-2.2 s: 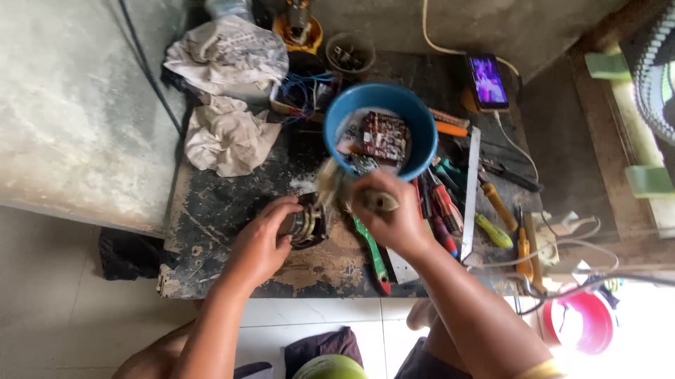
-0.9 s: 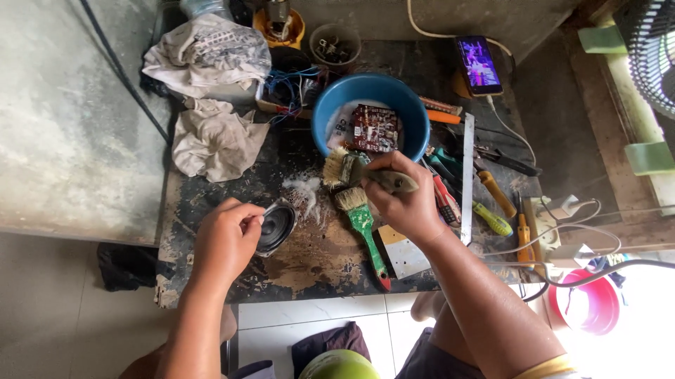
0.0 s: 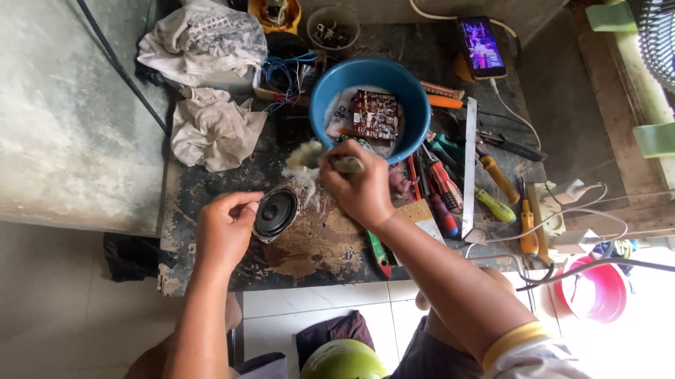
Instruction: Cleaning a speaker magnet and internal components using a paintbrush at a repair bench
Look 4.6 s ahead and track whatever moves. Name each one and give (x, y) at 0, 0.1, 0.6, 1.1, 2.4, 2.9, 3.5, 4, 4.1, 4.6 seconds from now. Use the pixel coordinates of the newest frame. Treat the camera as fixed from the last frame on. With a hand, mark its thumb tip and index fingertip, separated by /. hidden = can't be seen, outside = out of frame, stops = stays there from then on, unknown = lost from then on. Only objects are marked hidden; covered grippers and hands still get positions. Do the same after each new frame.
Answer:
small round speaker: (274, 213) (273, 212) (277, 204) (281, 201) (259, 196) (259, 199) (261, 200) (262, 200) stops
paintbrush with worn olive handle: (327, 161) (325, 162) (297, 244) (290, 238) (304, 241) (311, 225) (326, 193) (322, 205) (333, 179) (304, 233)
left hand: (253, 209)/(261, 198) (249, 210)/(256, 200) (243, 204)/(261, 195) (247, 192)/(264, 191) (225, 196)/(232, 186) (223, 197)/(231, 189) (228, 196)/(234, 188) (230, 197)/(239, 188) (232, 195)/(241, 187) (235, 193)/(246, 184)
right hand: (319, 167)/(323, 158) (323, 164)/(328, 156) (292, 257)/(291, 245) (295, 269)/(307, 260) (306, 264)/(308, 264) (323, 236)/(316, 237) (336, 212)/(329, 206) (336, 228)/(338, 214) (332, 198)/(332, 190) (319, 249)/(317, 247)

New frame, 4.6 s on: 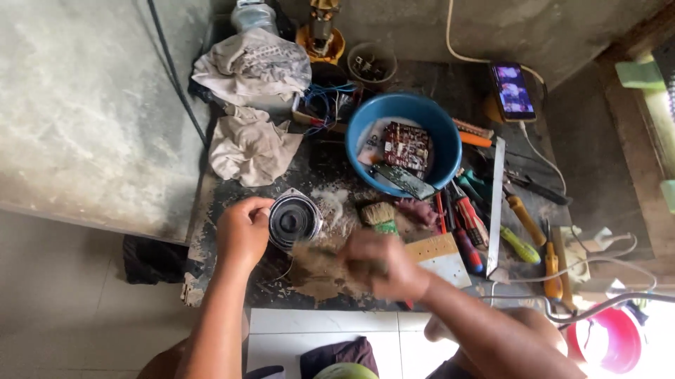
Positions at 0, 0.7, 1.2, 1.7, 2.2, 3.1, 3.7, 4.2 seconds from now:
small round speaker: (293, 220) (295, 222) (308, 225) (307, 235) (308, 229) (293, 231) (293, 229) (302, 230)
paintbrush with worn olive handle: (335, 259) (352, 239) (363, 217) (362, 203) (364, 218) (354, 219) (349, 235) (353, 236)
left hand: (265, 212)/(275, 203) (268, 212)/(277, 204) (293, 220)/(298, 211) (292, 233)/(299, 223) (292, 232)/(297, 222) (262, 233)/(268, 222) (267, 233)/(272, 221) (276, 234)/(281, 224)
right hand: (350, 277)/(347, 274) (360, 248)/(351, 237) (369, 229)/(362, 220) (358, 211)/(361, 199) (351, 223)/(356, 212) (355, 223)/(358, 219) (352, 243)/(353, 237) (353, 248)/(351, 239)

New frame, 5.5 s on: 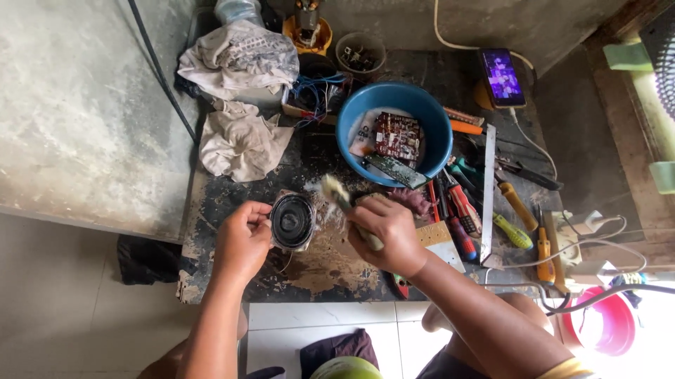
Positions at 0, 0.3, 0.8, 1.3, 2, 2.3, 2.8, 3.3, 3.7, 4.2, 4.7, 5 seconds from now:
small round speaker: (292, 220) (285, 221) (291, 220) (293, 219) (271, 211) (271, 211) (272, 205) (277, 199) (284, 198) (287, 199) (295, 197) (294, 208)
paintbrush with worn olive handle: (349, 210) (325, 275) (330, 268) (350, 206) (377, 178) (412, 162) (398, 172) (392, 170) (372, 184) (356, 204) (324, 214) (335, 195)
left hand: (266, 226)/(271, 213) (254, 224)/(262, 213) (260, 222)/(265, 211) (265, 220)/(273, 209) (236, 213)/(226, 201) (271, 242)/(273, 245) (265, 236)/(266, 236) (259, 227)/(260, 227) (261, 220)/(262, 219) (265, 220)/(266, 216) (269, 223)/(272, 221) (270, 222)/(274, 220)
right hand: (349, 225)/(347, 223) (335, 285)/(327, 284) (337, 276)/(331, 276) (358, 222)/(350, 228) (374, 198)/(370, 188) (405, 177)/(404, 165) (400, 190)/(395, 173) (403, 185)/(398, 176) (384, 198)/(372, 194) (364, 215)/(362, 203) (333, 224)/(331, 216) (342, 210)/(341, 199)

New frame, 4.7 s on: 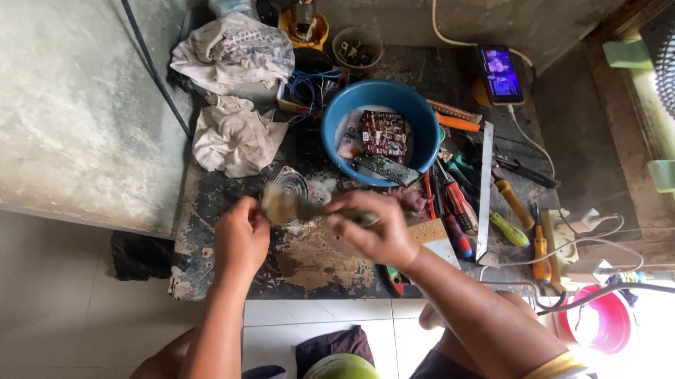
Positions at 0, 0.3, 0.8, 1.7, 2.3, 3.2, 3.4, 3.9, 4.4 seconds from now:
small round speaker: (288, 192) (287, 203) (286, 198) (290, 196) (285, 196) (284, 211) (285, 210) (288, 206) (279, 209)
paintbrush with worn olive handle: (316, 210) (327, 189) (341, 170) (342, 201) (341, 209) (366, 193) (387, 179) (406, 178) (407, 182)
left hand: (262, 218)/(264, 216) (263, 217)/(267, 215) (261, 217)/(264, 213) (269, 217)/(272, 217) (255, 215)/(258, 213) (250, 216)/(258, 211) (251, 210)/(258, 206) (259, 204)/(263, 198) (253, 199)/(245, 194)
right hand: (325, 219)/(323, 211) (334, 205)/(333, 194) (348, 189)/(345, 180) (345, 207)/(341, 201) (342, 216)/(339, 210) (369, 202)/(364, 193) (395, 188)/(392, 178) (412, 184)/(413, 175) (410, 194)/(411, 184)

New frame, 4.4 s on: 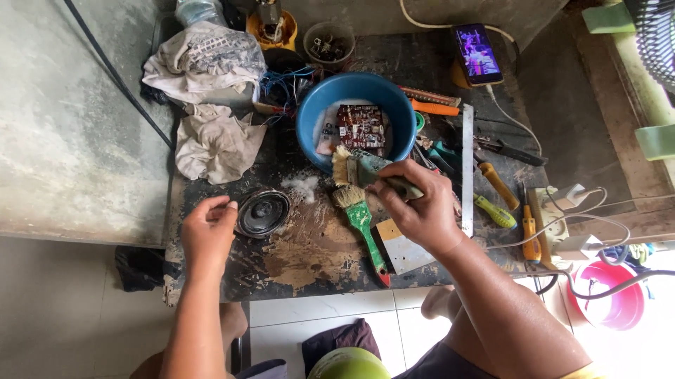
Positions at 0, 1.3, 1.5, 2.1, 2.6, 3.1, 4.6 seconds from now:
small round speaker: (263, 213) (288, 233) (287, 230) (261, 223) (261, 223) (261, 223) (246, 198)
paintbrush with worn olive handle: (374, 175) (369, 175) (366, 175) (313, 196) (272, 207) (297, 211) (299, 202)
left hand: (235, 205)/(229, 201) (286, 258)/(293, 211) (285, 254)/(291, 211) (247, 280)/(229, 221) (216, 242)/(193, 222) (220, 227)/(204, 236) (258, 209)/(239, 179)
right hand: (379, 187)/(379, 177) (367, 183)/(375, 170) (366, 183)/(373, 171) (319, 209)/(316, 196) (281, 219)/(268, 207) (306, 225)/(297, 212) (311, 225)/(305, 216)

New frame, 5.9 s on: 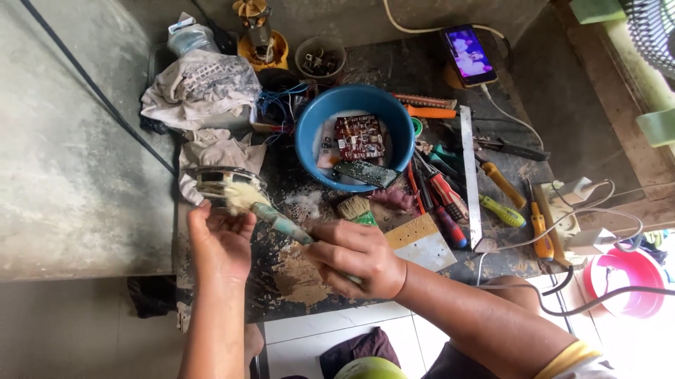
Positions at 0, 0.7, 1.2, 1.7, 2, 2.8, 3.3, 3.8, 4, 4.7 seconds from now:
small round speaker: (227, 187) (218, 189) (217, 189) (222, 190) (218, 190) (212, 195) (212, 192) (209, 190) (208, 191) (202, 188)
paintbrush with worn olive handle: (283, 223) (290, 223) (320, 206) (312, 205) (305, 210) (306, 215) (301, 227) (312, 206) (303, 241) (312, 228)
left hand: (205, 197)/(218, 209) (193, 204)/(223, 213) (190, 206)/(211, 211) (198, 203)/(217, 209) (196, 205)/(218, 210) (195, 214)/(211, 208) (200, 217)/(208, 200) (206, 216)/(197, 211) (209, 217)/(194, 208) (208, 220)/(185, 203)
right hand: (315, 262)/(302, 257) (323, 257)/(308, 253) (340, 226)/(329, 224) (334, 222)/(325, 220) (334, 230)/(321, 230) (331, 246)/(321, 247) (331, 249)/(319, 255) (348, 238)/(331, 239) (337, 258)/(324, 263) (341, 245)/(330, 247)

